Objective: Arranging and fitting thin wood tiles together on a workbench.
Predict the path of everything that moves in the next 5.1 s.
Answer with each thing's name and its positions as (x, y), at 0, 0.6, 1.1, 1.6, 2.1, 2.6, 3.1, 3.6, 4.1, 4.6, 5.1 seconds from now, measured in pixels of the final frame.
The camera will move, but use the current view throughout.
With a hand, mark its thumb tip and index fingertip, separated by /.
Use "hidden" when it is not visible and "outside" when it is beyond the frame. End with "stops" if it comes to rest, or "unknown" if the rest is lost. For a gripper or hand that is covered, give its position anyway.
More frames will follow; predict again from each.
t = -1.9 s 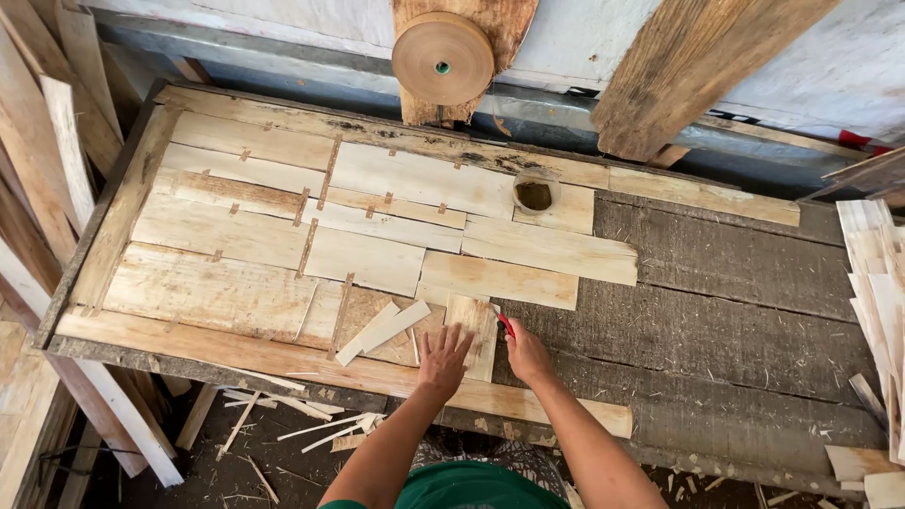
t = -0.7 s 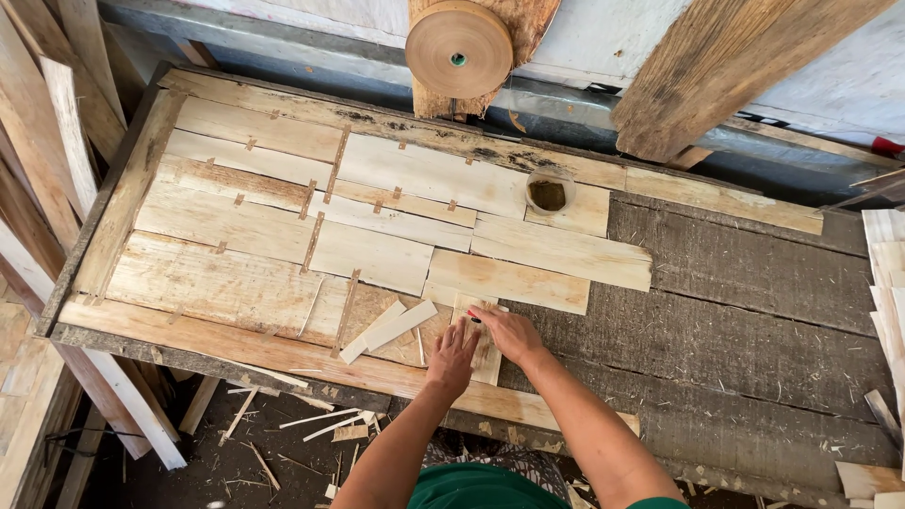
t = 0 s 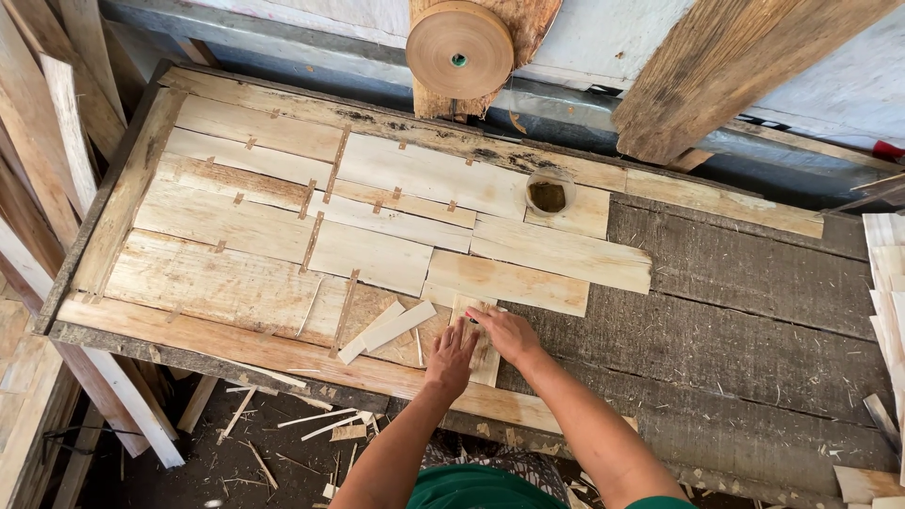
red utility knife: (475, 321) (472, 317) (474, 316) (475, 316) (480, 317) (493, 320) (498, 320) (503, 322) (522, 324) (486, 318) (473, 318)
right hand: (504, 325)/(467, 309) (495, 315)/(464, 305) (492, 317)/(467, 304) (498, 314)/(468, 303) (502, 317)/(471, 305) (517, 318)/(484, 308) (522, 321)/(491, 309) (526, 323)/(497, 313) (550, 325)/(518, 317) (506, 319)/(481, 303) (491, 321)/(467, 305)

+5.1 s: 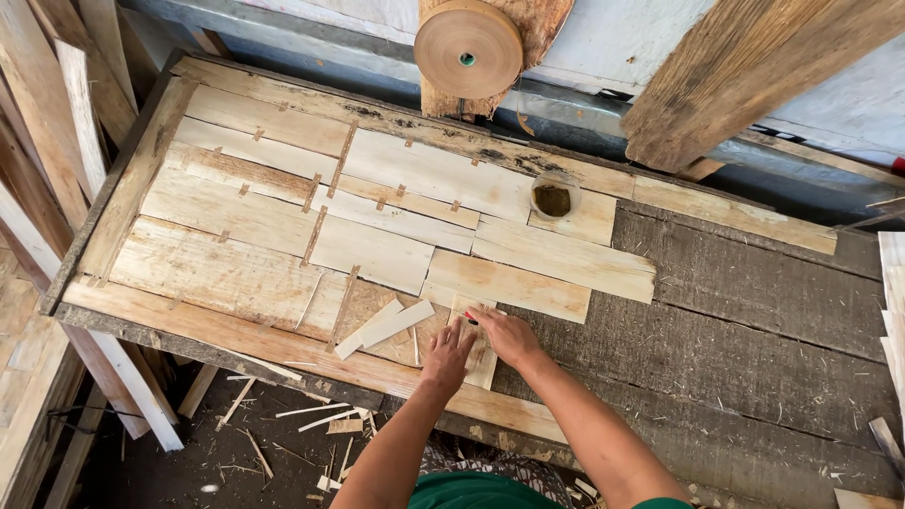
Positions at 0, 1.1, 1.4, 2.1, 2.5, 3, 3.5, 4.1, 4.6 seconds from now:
red utility knife: (474, 321) (516, 298) (597, 332) (641, 358) (625, 343) (626, 343) (623, 338) (619, 339) (621, 347)
small rectangular wood veneer tile: (472, 342) (482, 338) (541, 319) (589, 339) stops
left hand: (465, 373)/(473, 331) (481, 367)/(477, 325) (526, 354)/(519, 318) (596, 358)/(605, 332) (585, 360)/(604, 332) (588, 360)/(605, 331) (583, 359)/(606, 330) (585, 358)/(605, 329) (577, 356)/(606, 327)
right hand: (492, 325)/(469, 307) (506, 312)/(509, 311) (583, 328)/(581, 327) (630, 365)/(635, 366) (622, 353)/(639, 326) (625, 349)/(636, 328) (625, 346)/(633, 322) (619, 351)/(630, 325) (622, 362)/(633, 333)

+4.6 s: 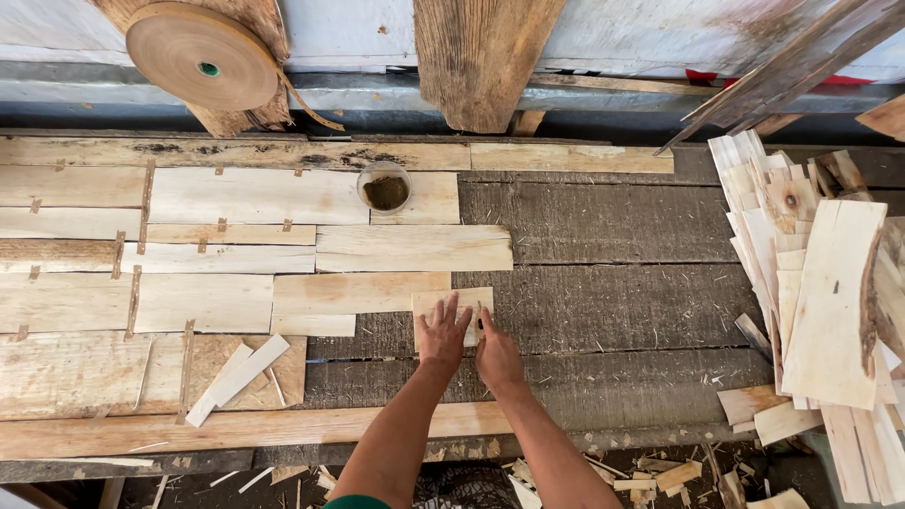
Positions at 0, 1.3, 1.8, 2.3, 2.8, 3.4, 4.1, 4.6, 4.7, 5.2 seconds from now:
red utility knife: (481, 324) (498, 375) (483, 314) (483, 316) (480, 312) (481, 333) (491, 362) (483, 314) stops
right hand: (484, 338)/(488, 306) (497, 387)/(502, 352) (484, 324)/(491, 295) (485, 324)/(490, 295) (477, 321)/(488, 294) (483, 349)/(488, 316) (493, 379)/(499, 346) (482, 324)/(488, 296) stops

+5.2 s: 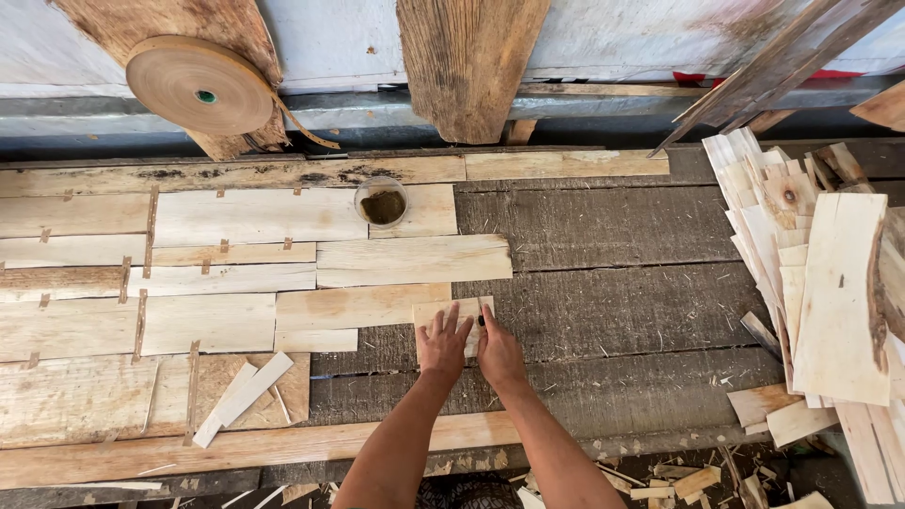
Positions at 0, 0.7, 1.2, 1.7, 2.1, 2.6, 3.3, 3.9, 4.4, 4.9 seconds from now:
red utility knife: (482, 321) (491, 376) (529, 357) (542, 360) (542, 360) (542, 360) (542, 347) (506, 328) (480, 316) (476, 314)
left hand: (453, 351)/(470, 316) (453, 348)/(470, 315) (453, 347)/(470, 315) (465, 346)/(466, 310) (465, 346)/(467, 312) (479, 369)/(470, 314) (471, 319)/(465, 297) (463, 330)/(464, 301) (454, 336)/(460, 301) (456, 337)/(461, 302)
right hand: (484, 332)/(489, 303) (489, 389)/(495, 352) (524, 364)/(536, 345) (490, 327)/(507, 314) (482, 320)/(493, 326) (490, 320)/(492, 321) (538, 357)/(553, 342) (502, 339)/(510, 323) (479, 323)/(486, 301) (479, 321)/(482, 299)

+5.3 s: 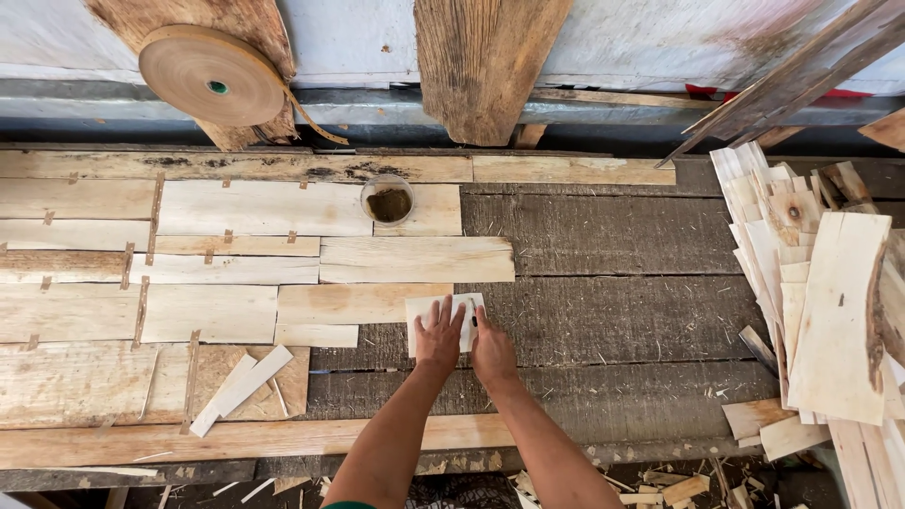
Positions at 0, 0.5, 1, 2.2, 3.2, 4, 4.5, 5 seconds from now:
red utility knife: (475, 322) (477, 339) (483, 357) (475, 328) (513, 336) (522, 350) stops
narrow pale veneer offcut: hidden hidden hidden hidden hidden (479, 322) (490, 324) (519, 323)
left hand: (446, 343)/(461, 302) (449, 340)/(462, 302) (454, 335)/(463, 300) (455, 337)/(463, 303) (460, 342)/(458, 305) (461, 340)/(463, 310) (460, 340)/(462, 309) (464, 352)/(461, 310)
right hand: (482, 333)/(483, 305) (483, 352)/(485, 322) (484, 373)/(489, 342) (478, 337)/(482, 313) (500, 334)/(508, 319) (475, 321)/(487, 316) (491, 321)/(496, 319) (520, 322)/(523, 314)

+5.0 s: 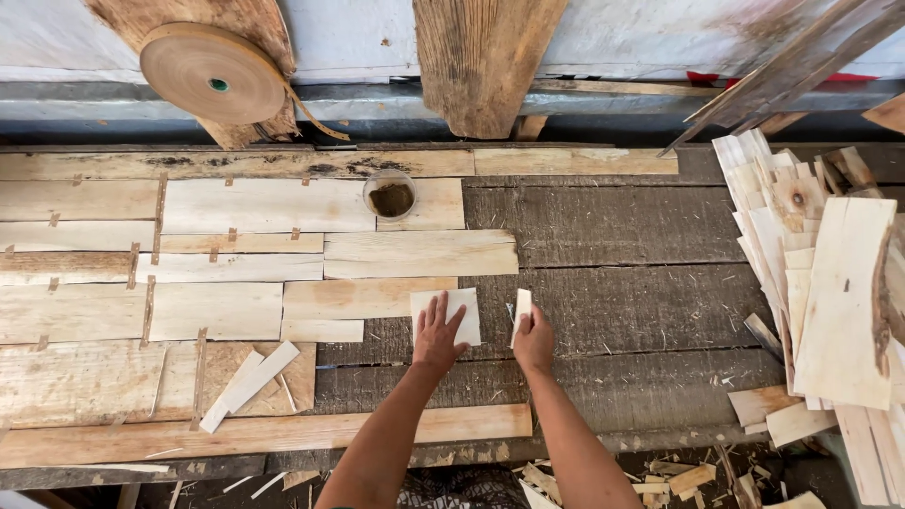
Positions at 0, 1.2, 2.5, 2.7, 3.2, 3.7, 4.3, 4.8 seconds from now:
red utility knife: (519, 331) (508, 332) (495, 360) (493, 342) (489, 339) (485, 339) (490, 342) (500, 356)
narrow pale veneer offcut: (522, 317) (545, 321) stops
left hand: (467, 346)/(464, 304) (469, 348)/(474, 316) (459, 353)/(471, 316) (458, 355)/(471, 318) stops
right hand: (523, 315)/(526, 307) (500, 343)/(507, 318) (496, 372)/(500, 338) (493, 347)/(500, 318) (487, 343)/(495, 315) (490, 343)/(491, 316) (492, 347)/(497, 319) (509, 363)/(492, 339)

